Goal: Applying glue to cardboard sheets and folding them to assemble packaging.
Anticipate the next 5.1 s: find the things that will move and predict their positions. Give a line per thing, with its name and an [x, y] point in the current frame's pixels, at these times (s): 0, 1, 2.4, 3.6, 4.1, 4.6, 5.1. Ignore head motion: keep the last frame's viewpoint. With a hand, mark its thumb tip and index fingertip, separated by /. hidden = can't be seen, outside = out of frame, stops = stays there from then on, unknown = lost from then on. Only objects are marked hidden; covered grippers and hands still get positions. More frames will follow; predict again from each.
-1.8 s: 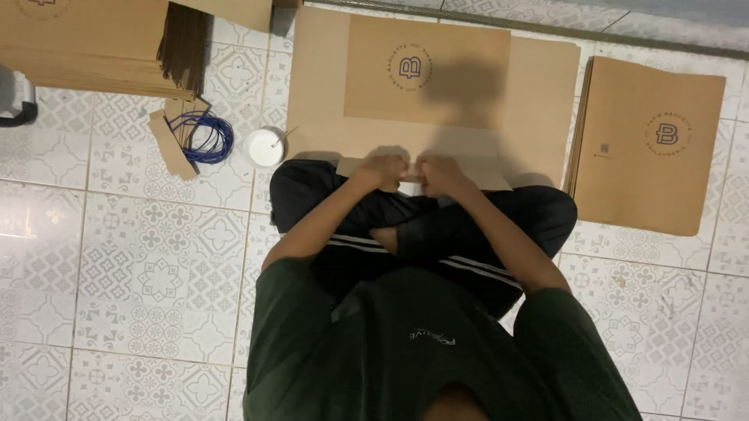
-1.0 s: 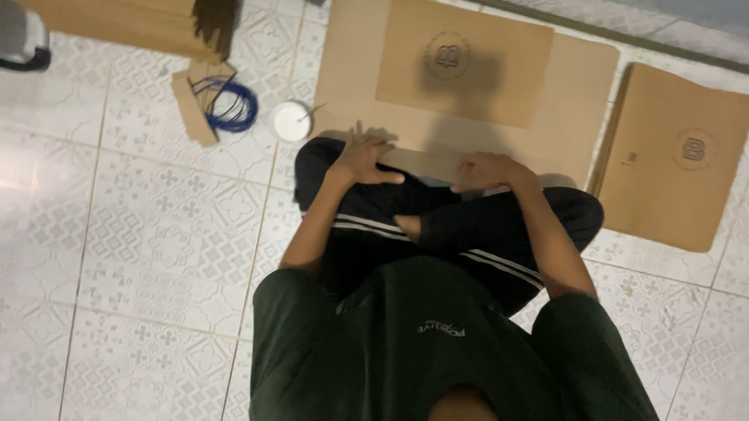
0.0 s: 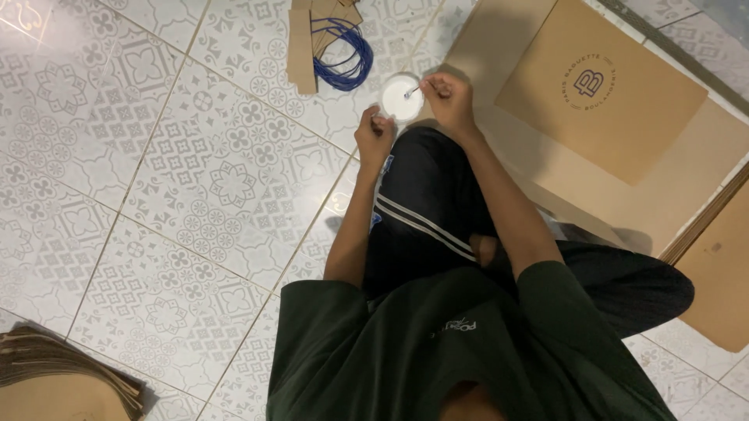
brown paper bag with logo: [559, 126] [559, 126] [584, 137] [587, 136] [584, 136] stops
small glue brush: [418, 88] [419, 83] [558, 105] [543, 104] [550, 108] [554, 113] [558, 120]
white glue cup: [403, 97] [404, 99] [441, 99] stops
left hand: [389, 120]/[379, 108] [396, 121]/[386, 110] [486, 151]/[503, 125] stops
right hand: [422, 83]/[423, 84] [420, 81]/[423, 81] [560, 107]/[565, 104] [546, 109]/[549, 105] [552, 114]/[555, 109] [556, 119]/[558, 115] [558, 126]/[561, 121]

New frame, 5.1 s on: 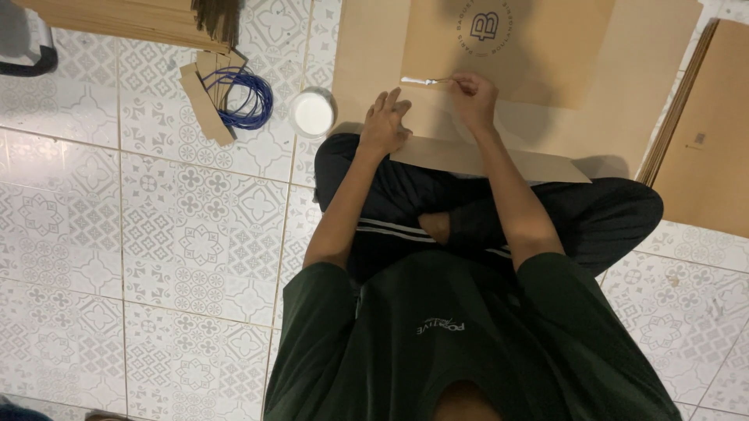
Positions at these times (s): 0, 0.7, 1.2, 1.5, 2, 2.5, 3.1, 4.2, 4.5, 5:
small glue brush: [441, 81] [447, 83] [445, 86] [448, 87] [450, 87] [458, 86] [464, 86] [471, 91] [473, 91] [480, 89]
right hand: [451, 85]/[452, 77] [454, 84]/[457, 81] [453, 84]/[455, 84] [453, 84]/[455, 83] [458, 86]/[460, 84] [466, 85]/[468, 85] [472, 87]/[476, 82] [480, 95]/[480, 88] [482, 95]/[479, 91] [488, 93]/[486, 91]

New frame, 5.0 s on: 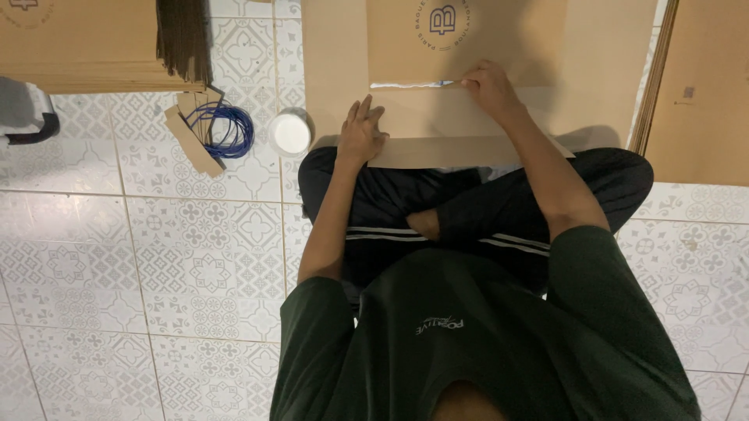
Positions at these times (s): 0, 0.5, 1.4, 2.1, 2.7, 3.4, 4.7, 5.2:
brown paper bag with logo: [465, 67] [464, 66] [462, 73] [479, 63] [475, 64] [473, 66] [477, 67] [473, 72]
small glue brush: [456, 81] [461, 81] [498, 72] [436, 69] [394, 101] [394, 107] [422, 97] [507, 43]
left hand: [383, 139]/[381, 110] [381, 140]/[379, 110] [388, 146]/[380, 119] [403, 130]/[398, 112] [400, 135]/[387, 91] [400, 135]/[389, 91] [396, 132]/[388, 91] [398, 133]/[380, 88]
right hand: [465, 83]/[463, 81] [472, 81]/[471, 81] [502, 78]/[504, 70] [440, 71]/[442, 56] [401, 98]/[401, 94] [398, 106]/[397, 100] [421, 93]/[420, 89] [527, 43]/[525, 37]

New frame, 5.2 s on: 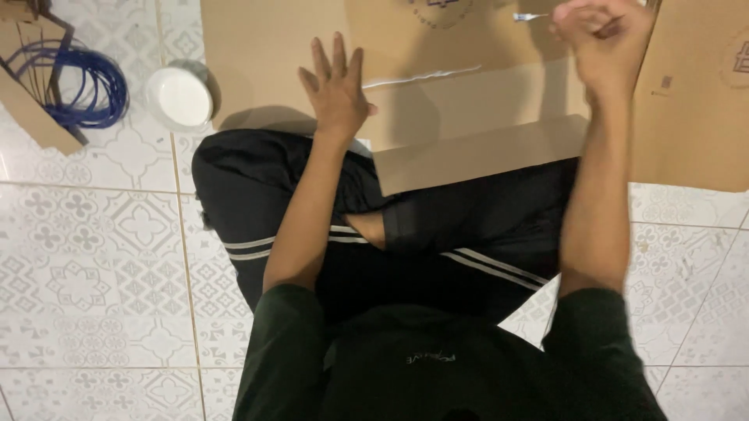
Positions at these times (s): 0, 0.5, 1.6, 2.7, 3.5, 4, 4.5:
brown paper bag with logo: [473, 44] [455, 39] stops
small glue brush: [537, 16] [507, 42] [497, 52] [502, 52] [512, 53] stops
left hand: [374, 109]/[357, 49] [336, 84]/[341, 32] [343, 96]/[344, 30] [337, 94]/[343, 32] stops
right hand: [560, 20]/[563, 13] [522, 43]/[525, 38] [513, 54]/[513, 54] [518, 51]/[516, 50] [524, 56]/[522, 49] [530, 58]/[522, 49] [542, 59]/[524, 53]

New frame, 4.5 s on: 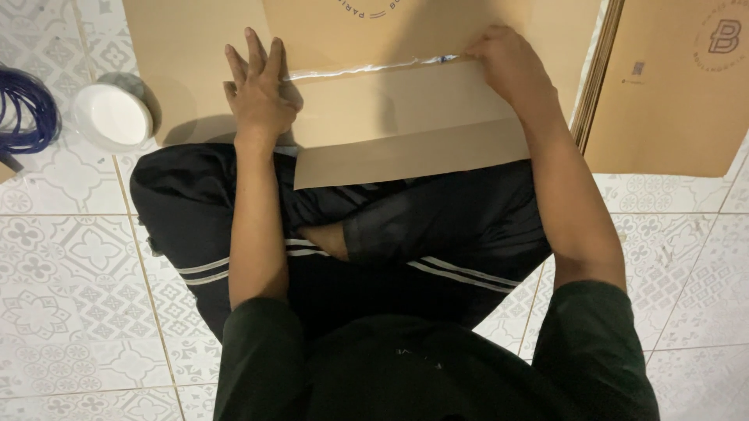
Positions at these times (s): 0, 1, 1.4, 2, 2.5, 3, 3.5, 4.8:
brown paper bag with logo: [398, 42] [397, 41] [396, 43] [411, 39] [442, 43] [443, 47] [445, 54] [443, 56]
small glue brush: [461, 55] [463, 55] [468, 56] [527, 29] [408, 50] [353, 83] [347, 99] [358, 96]
left hand: [280, 107]/[276, 41] [277, 108]/[274, 43] [276, 106]/[272, 44] [309, 115]/[288, 47] [345, 123]/[334, 58] [340, 123]/[333, 60] stops
right hand: [487, 58]/[469, 51] [484, 52]/[478, 51] [494, 53]/[479, 51] [534, 43]/[540, 31] [428, 44]/[443, 5] [359, 79]/[357, 64] [351, 98]/[350, 86] [360, 91]/[357, 84]

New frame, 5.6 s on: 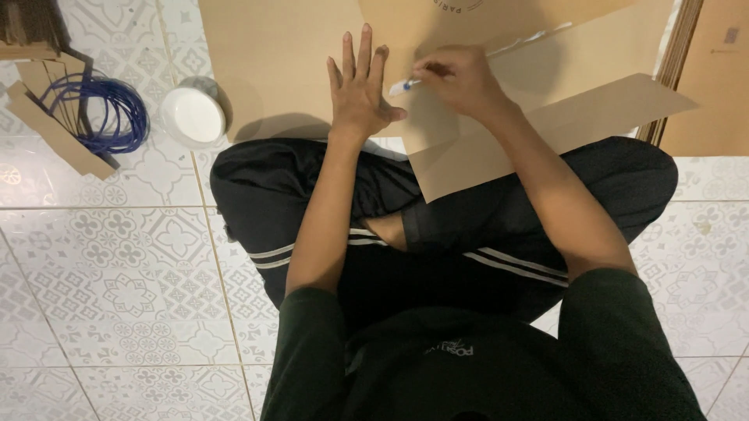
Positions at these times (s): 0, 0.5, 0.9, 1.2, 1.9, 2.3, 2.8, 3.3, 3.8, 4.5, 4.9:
brown paper bag with logo: [501, 30] [500, 31] [497, 34] [494, 36] [494, 37] [492, 38] [491, 39] [489, 41] [483, 41] [476, 41] [474, 40]
small glue brush: [418, 80] [428, 67] [427, 78] [429, 79] [440, 65] [442, 64] [450, 59] [451, 66] [452, 71] [460, 56] [460, 66]
left hand: [403, 116]/[382, 47] [400, 118]/[381, 52] [396, 117]/[378, 52] [393, 118]/[377, 55] [389, 120]/[373, 54] [384, 118]/[371, 53] [379, 117]/[370, 54] [378, 117]/[364, 49] [371, 118]/[361, 52] [364, 117]/[351, 48] [359, 115]/[352, 46]
right hand: [416, 75]/[415, 67] [430, 61]/[429, 56] [426, 74]/[423, 66] [429, 72]/[427, 66] [439, 60]/[438, 56] [440, 57]/[439, 52] [451, 54]/[449, 47] [448, 59]/[448, 53] [449, 63]/[450, 55] [462, 48]/[461, 43] [459, 55]/[458, 48]

